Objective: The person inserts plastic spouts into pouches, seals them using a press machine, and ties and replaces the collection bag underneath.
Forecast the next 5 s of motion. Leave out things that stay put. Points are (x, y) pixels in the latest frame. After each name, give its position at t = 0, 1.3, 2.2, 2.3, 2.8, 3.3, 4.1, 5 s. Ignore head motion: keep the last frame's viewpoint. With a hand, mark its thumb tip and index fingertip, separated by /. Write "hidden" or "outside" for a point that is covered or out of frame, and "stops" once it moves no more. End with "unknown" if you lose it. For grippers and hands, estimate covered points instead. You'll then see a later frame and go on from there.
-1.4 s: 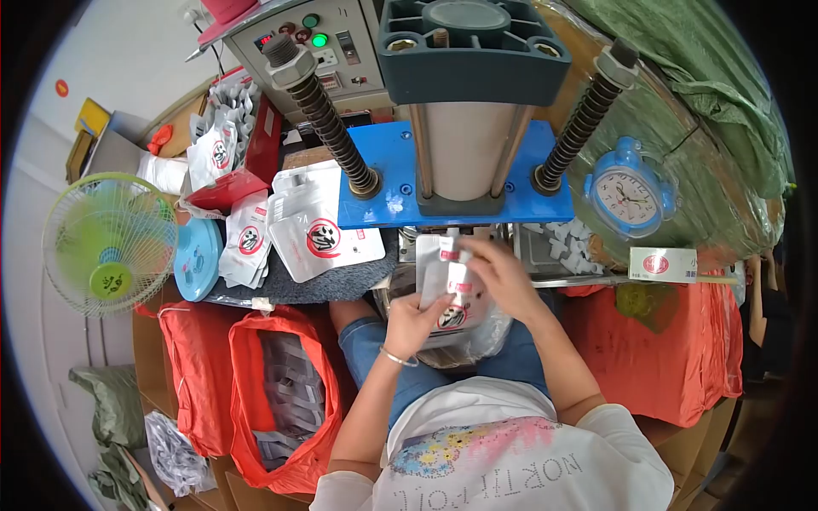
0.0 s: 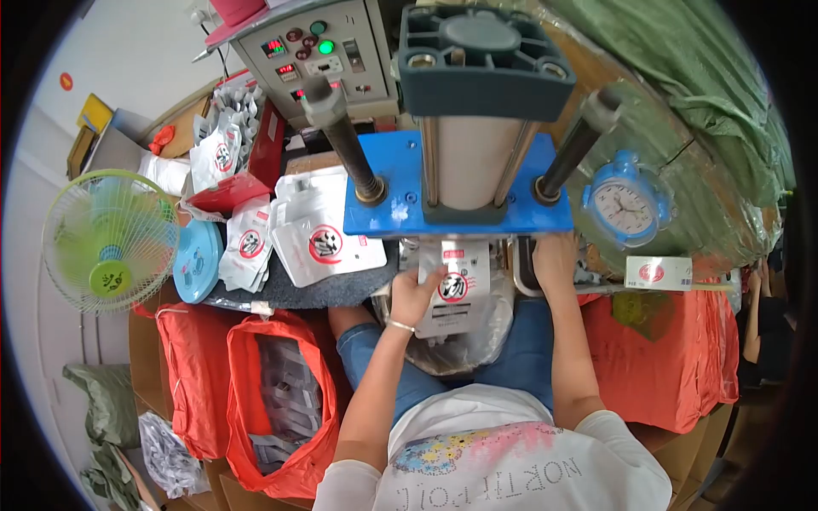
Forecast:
white pouch with red logo: (331, 245) (453, 289) (435, 265) hidden hidden hidden hidden hidden
white pouch with red logo: hidden (339, 251) (451, 309) (447, 296) (452, 288) (452, 288) hidden hidden
white pouch with red logo: hidden hidden (334, 244) (334, 244) (364, 265) (451, 310) (453, 288) hidden
white pouch with red logo: hidden hidden hidden hidden hidden (335, 243) (370, 277) (463, 310)
white plastic spout: hidden (525, 261) (464, 265) (450, 241) hidden hidden hidden hidden
left hand: (442, 271)/(437, 278) (444, 273)/(427, 275) (443, 306)/(436, 309) (439, 281)/(435, 286) (390, 301)/(378, 279) (445, 314)/(434, 317) (387, 305)/(380, 285) (457, 317)/(449, 319)
right hand: (541, 236)/(544, 220) (538, 266)/(528, 253) (466, 270)/(457, 259) (505, 252)/(505, 237) (542, 239)/(545, 229) (458, 280)/(458, 274) (537, 257)/(537, 240) (480, 283)/(470, 278)

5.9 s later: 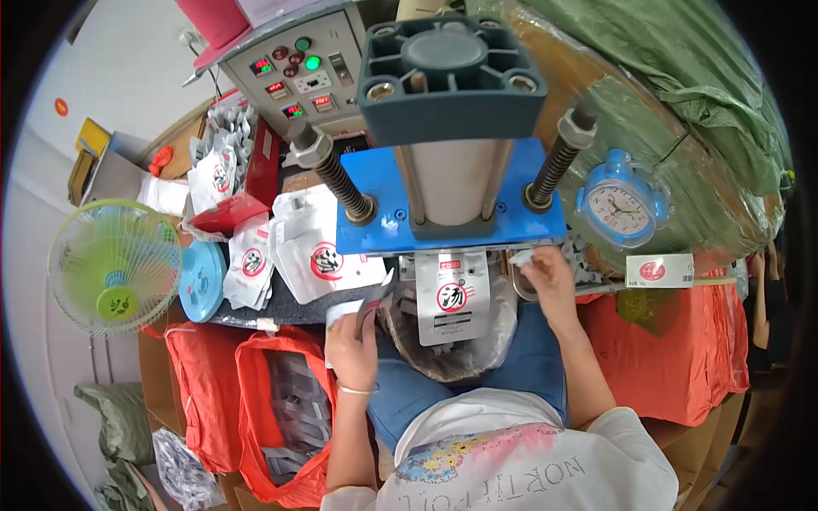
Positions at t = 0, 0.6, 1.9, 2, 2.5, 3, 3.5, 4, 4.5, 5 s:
white pouch with red logo: (358, 307) (440, 306) hidden hidden hidden hidden hidden hidden hidden hidden
white pouch with red logo: (331, 262) (331, 262) (446, 299) (450, 298) (453, 276) hidden hidden hidden hidden hidden
white pouch with red logo: hidden hidden (347, 275) (347, 275) (417, 315) (449, 303) (453, 298) (453, 298) hidden hidden
white pouch with red logo: hidden hidden hidden hidden (326, 259) (326, 259) (361, 284) (445, 322) (439, 295) (439, 295)
white pouch with red logo: hidden hidden hidden hidden hidden hidden (314, 259) (314, 259) (314, 259) (435, 321)
white plastic spout: hidden hidden hidden hidden hidden hidden (540, 249) (458, 277) hidden hidden
left hand: (367, 316)/(362, 314) (439, 289)/(433, 289) (444, 285)/(439, 285) (444, 287)/(433, 285) (413, 326)/(399, 331) (440, 290)/(435, 293) (396, 315)/(377, 296) (445, 317)/(436, 322) (390, 267)/(358, 258) (436, 330)/(417, 335)
right hand: (523, 266)/(526, 254) (519, 257)/(522, 237) (529, 248)/(526, 237) (532, 249)/(525, 233) (497, 280)/(487, 262) (509, 253)/(508, 241) (529, 246)/(529, 233) (461, 288)/(454, 274) (532, 256)/(530, 239) (487, 285)/(475, 279)

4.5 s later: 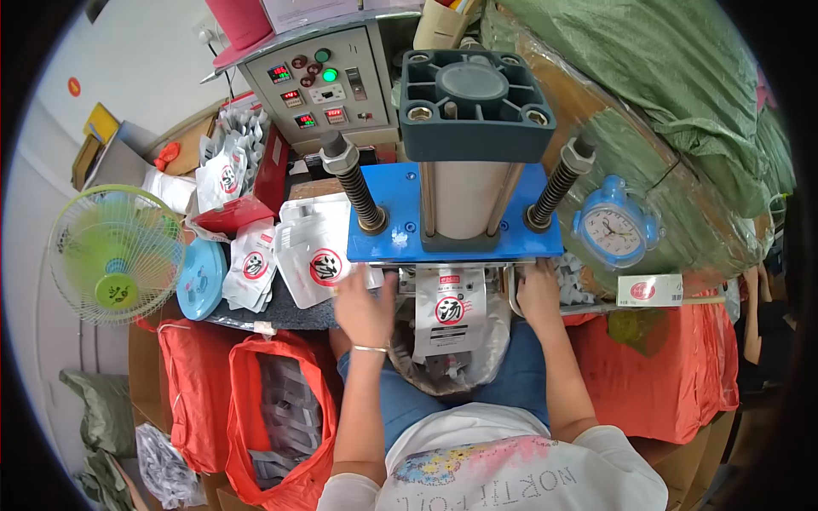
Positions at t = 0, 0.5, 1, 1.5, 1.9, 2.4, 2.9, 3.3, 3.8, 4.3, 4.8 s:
white pouch with red logo: (327, 267) (439, 327) (451, 311) (451, 310) (451, 310) hidden hidden hidden hidden hidden hidden
white pouch with red logo: hidden (337, 270) (337, 270) (388, 318) (446, 329) (451, 312) (451, 312) hidden hidden hidden hidden
white pouch with red logo: hidden hidden hidden (338, 270) (338, 270) (334, 269) (445, 328) (444, 315) (450, 311) (450, 311) hidden
white pouch with red logo: hidden hidden hidden hidden hidden hidden (336, 267) (336, 267) (365, 290) (447, 336) (452, 310)
white plastic spout: hidden hidden (527, 296) (499, 284) (460, 290) hidden hidden hidden hidden hidden hidden
left hand: (393, 278)/(362, 268) (435, 340)/(416, 344) (444, 292)/(433, 295) (392, 330)/(387, 331) (443, 330)/(432, 333) (389, 285)/(355, 267) (438, 341)/(423, 342) (434, 300)/(430, 304) (394, 324)/(380, 300) (445, 339)/(431, 348) (440, 295)/(435, 302)
right hand: (528, 275)/(527, 259) (486, 298)/(475, 293) (532, 301)/(531, 290) (502, 291)/(500, 274) (461, 296)/(453, 283) (525, 273)/(525, 265) (476, 281)/(467, 269) (519, 273)/(519, 263) (523, 271)/(532, 260) (462, 308)/(449, 295) (527, 259)/(525, 246)

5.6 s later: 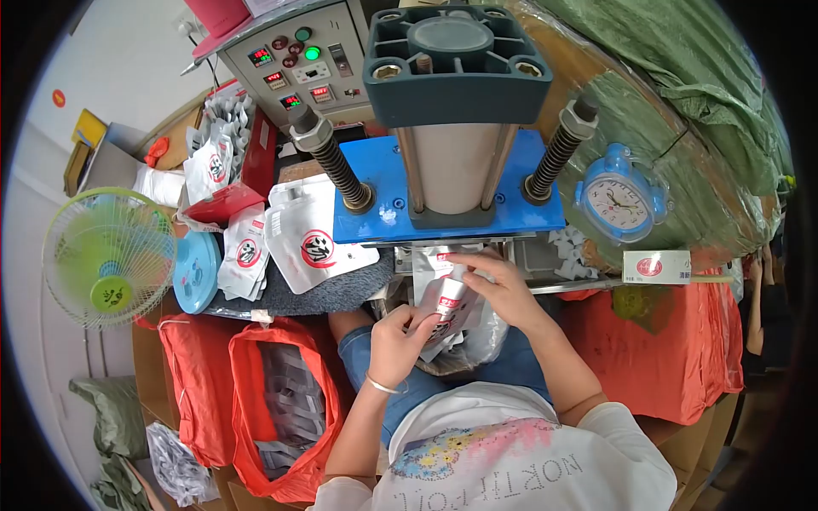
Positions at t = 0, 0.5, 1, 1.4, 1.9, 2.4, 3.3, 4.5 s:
white pouch with red logo: (442, 310) (447, 289) (449, 290) hidden hidden hidden hidden hidden
white pouch with red logo: (322, 249) (322, 249) (377, 302) (445, 306) (448, 290) (448, 290) hidden hidden
white pouch with red logo: hidden hidden (324, 251) (324, 251) (319, 252) (438, 308) (449, 290) hidden
white pouch with red logo: hidden hidden hidden hidden hidden (324, 250) (360, 295) (450, 290)
white pouch with red logo: hidden hidden hidden hidden hidden hidden (322, 247) (365, 288)
white plastic spout: hidden hidden (501, 264) (452, 260) hidden hidden hidden hidden
left hand: (434, 317)/(422, 322) (432, 282)/(418, 282) (383, 311)/(373, 313) (443, 306)/(436, 311) (380, 262)/(339, 241) (434, 319)/(417, 321) (375, 310)/(369, 301) (379, 316)/(374, 297)
right hand: (467, 276)/(453, 258) (534, 236)/(532, 226) (508, 270)/(505, 254) (456, 269)/(450, 256) (526, 249)/(524, 235) (458, 266)/(456, 257) (520, 254)/(521, 242) (526, 249)/(533, 227)

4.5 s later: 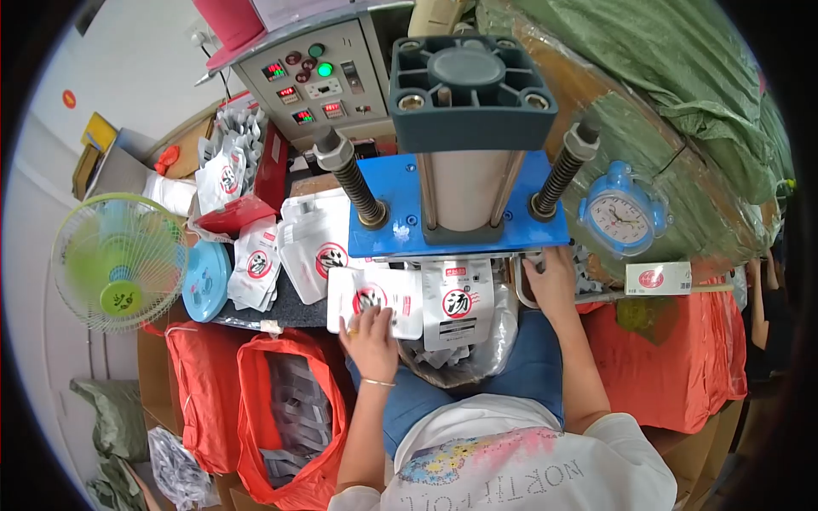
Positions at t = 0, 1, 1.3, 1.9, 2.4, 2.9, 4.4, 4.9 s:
white pouch with red logo: (374, 301) (457, 303) (457, 304) (457, 304) hidden hidden hidden hidden
white pouch with red logo: (329, 259) (329, 259) (354, 278) (450, 322) (454, 305) (454, 305) hidden hidden
white pouch with red logo: hidden hidden hidden (338, 263) (334, 265) (447, 319) (438, 280) hidden
white pouch with red logo: hidden hidden hidden hidden hidden (341, 265) (459, 322) (459, 303)
white plastic spout: hidden hidden hidden hidden hidden (472, 283) (455, 261) hidden
left hand: (388, 328)/(383, 310) (452, 291)/(445, 291) (397, 307)/(375, 283) (448, 329)/(440, 331) (388, 274)/(349, 250) (444, 333)/(427, 338) (456, 321)/(450, 325) (392, 276)/(352, 255)
right hand: (532, 263)/(539, 242) (546, 269)/(546, 254) (539, 256)/(541, 242) (462, 286)/(457, 277) (531, 257)/(531, 244) (480, 282)/(465, 269) (469, 282)/(468, 273) (535, 261)/(536, 244)

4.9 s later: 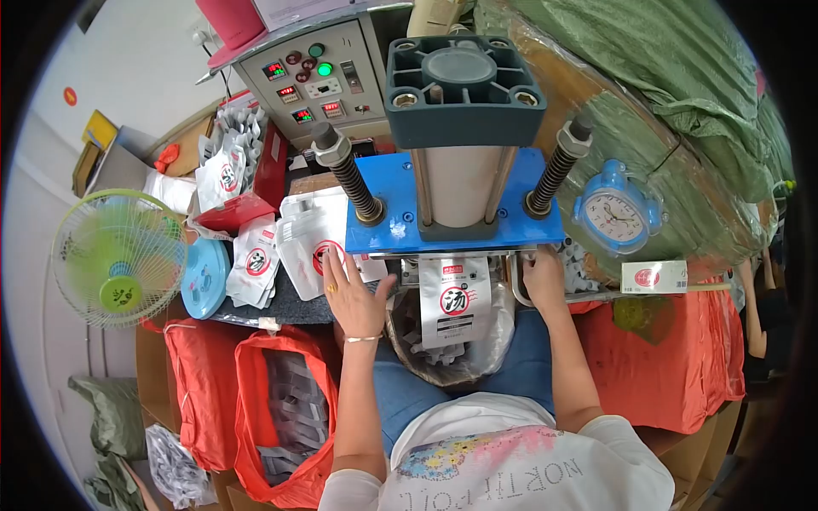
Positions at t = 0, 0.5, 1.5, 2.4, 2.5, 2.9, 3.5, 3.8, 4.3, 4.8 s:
white pouch with red logo: (332, 261) (447, 316) (453, 300) hidden hidden hidden hidden hidden hidden hidden
white pouch with red logo: hidden (337, 259) (390, 314) (454, 301) (454, 301) (454, 301) hidden hidden hidden hidden
white pouch with red logo: hidden hidden (338, 259) (335, 260) (355, 274) (448, 317) (453, 301) (453, 301) (453, 301) hidden
white pouch with red logo: hidden hidden hidden hidden hidden (335, 258) (335, 258) (373, 307) (452, 320) (453, 301)
white plastic spout: hidden hidden hidden hidden hidden hidden hidden (522, 266) (457, 283) hidden
left hand: (389, 274)/(350, 253) (444, 329)/(425, 335) (394, 322)/(386, 324) (395, 277)/(354, 256) (396, 307)/(372, 284) (444, 330)/(429, 334) (410, 276)/(382, 268) (385, 320)/(378, 315) (451, 325)/(443, 327) (386, 271)/(350, 250)
right hand: (532, 260)/(532, 243) (477, 279)/(465, 263) (499, 280)/(501, 265) (527, 258)/(528, 244) (527, 255)/(531, 246) (475, 279)/(462, 267) (530, 261)/(526, 245) (519, 274)/(522, 262) (463, 287)/(455, 275) (525, 256)/(522, 242)

